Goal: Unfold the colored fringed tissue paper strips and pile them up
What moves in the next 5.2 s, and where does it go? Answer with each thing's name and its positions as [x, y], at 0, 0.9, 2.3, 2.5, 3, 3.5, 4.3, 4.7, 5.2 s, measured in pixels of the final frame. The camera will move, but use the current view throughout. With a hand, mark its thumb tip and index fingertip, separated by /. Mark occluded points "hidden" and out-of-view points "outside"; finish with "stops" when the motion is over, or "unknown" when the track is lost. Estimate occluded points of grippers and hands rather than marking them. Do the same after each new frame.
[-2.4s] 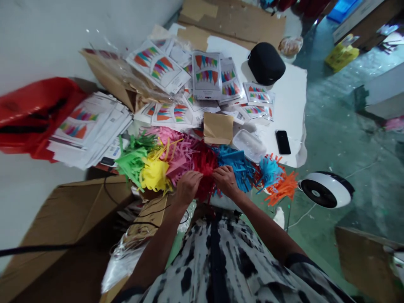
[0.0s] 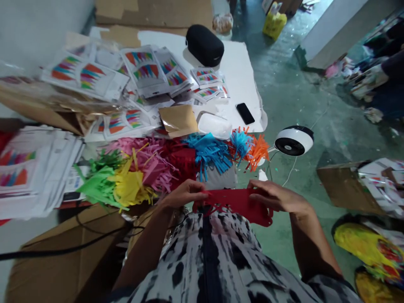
red fringed tissue paper strip: [232, 203] [221, 177] [222, 182] [223, 182] [222, 181] [222, 180] stops
left hand: [209, 196]/[204, 202] [221, 187]/[225, 181] [216, 178]/[213, 179] [216, 176]/[212, 178] [216, 174]/[212, 173] [225, 196]/[228, 182] [223, 194]/[230, 184] [218, 192]/[225, 185] [217, 188]/[222, 184]
right hand: [249, 197]/[251, 198] [227, 192]/[222, 179] [229, 179]/[232, 182] [228, 178]/[232, 182] [228, 176]/[232, 181] [229, 176]/[232, 180] [244, 182]/[242, 176] [233, 191]/[230, 183] [235, 187]/[230, 183]

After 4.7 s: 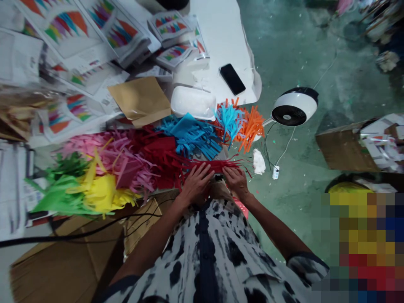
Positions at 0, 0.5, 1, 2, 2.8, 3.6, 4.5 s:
left hand: [209, 182]/[216, 172] [206, 178]/[213, 173] [212, 172]/[216, 167] [204, 167]/[202, 169] [205, 167]/[202, 169] [211, 175]/[218, 167] [215, 172]/[218, 170]
right hand: [226, 177]/[221, 169] [227, 173]/[222, 169] [221, 171]/[216, 167] [221, 165]/[223, 167] [221, 165]/[224, 166] [228, 163]/[227, 159] [225, 167]/[222, 168]

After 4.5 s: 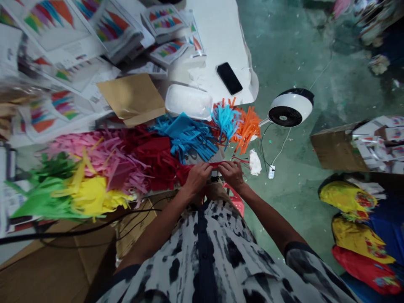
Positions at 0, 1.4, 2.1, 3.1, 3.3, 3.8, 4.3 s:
right hand: [221, 168]/[218, 168] [215, 169]/[211, 166] [218, 165]/[217, 164] [216, 162]/[217, 161] [216, 166]/[212, 165] [216, 167]/[213, 165] [211, 163]/[209, 164]

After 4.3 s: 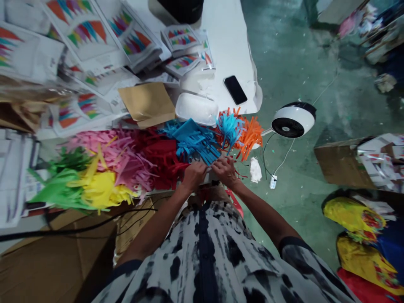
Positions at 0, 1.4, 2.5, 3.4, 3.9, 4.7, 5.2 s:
red fringed tissue paper strip: [209, 168] [175, 150] [184, 144] [183, 149] [188, 142] [185, 162] [188, 167]
left hand: [207, 168]/[207, 170] [163, 132]/[162, 132] [184, 124]/[182, 129] [183, 130]/[181, 131] [188, 126]/[186, 128] [185, 151]/[183, 150] [187, 156]/[184, 156]
right hand: [213, 168]/[211, 168] [187, 151]/[187, 151] [197, 109]/[197, 112] [197, 113]/[196, 112] [187, 116]/[189, 124] [181, 143]/[184, 148] [186, 151]/[187, 152]

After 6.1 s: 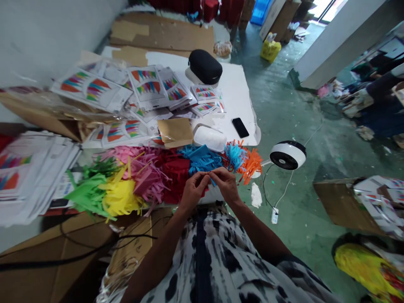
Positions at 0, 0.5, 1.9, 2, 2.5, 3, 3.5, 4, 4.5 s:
red fringed tissue paper strip: [206, 183] [223, 177] [229, 159] stops
left hand: [209, 176]/[210, 178] [216, 178]/[218, 184] [170, 163]/[172, 167] [170, 163]/[172, 167] [169, 166]/[167, 172] [174, 170]/[172, 173] [176, 169]/[172, 176] [166, 168]/[166, 170] [174, 172]/[172, 174]
right hand: [210, 173]/[210, 175] [233, 162]/[229, 165] [184, 165]/[186, 166] [184, 164]/[186, 166] [185, 167]/[183, 165] [185, 167]/[182, 168] [180, 171]/[178, 168] stops

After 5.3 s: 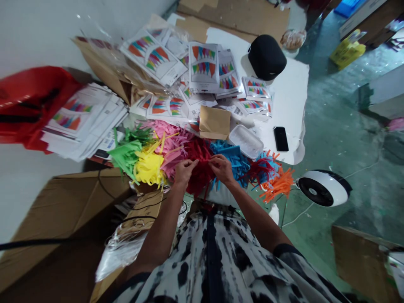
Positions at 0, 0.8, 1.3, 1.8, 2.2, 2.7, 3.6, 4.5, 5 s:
red fringed tissue paper strip: [202, 169] [201, 169] [239, 140] [272, 171] [262, 191] [252, 221] [237, 202] [232, 198] [236, 198]
left hand: [198, 159]/[195, 166] [195, 159]/[194, 161] [188, 158]/[187, 161] [219, 163]/[221, 158] [263, 195]/[257, 190] [249, 212]/[239, 204] [229, 209]/[238, 198] [223, 203]/[228, 202] [229, 195]/[225, 197]
right hand: [210, 162]/[207, 162] [208, 163]/[206, 163] [273, 139]/[271, 141] [283, 182]/[281, 180] [279, 203]/[276, 196] [263, 214]/[264, 213] [242, 195]/[243, 192] [238, 207]/[235, 200] [246, 201]/[243, 202]

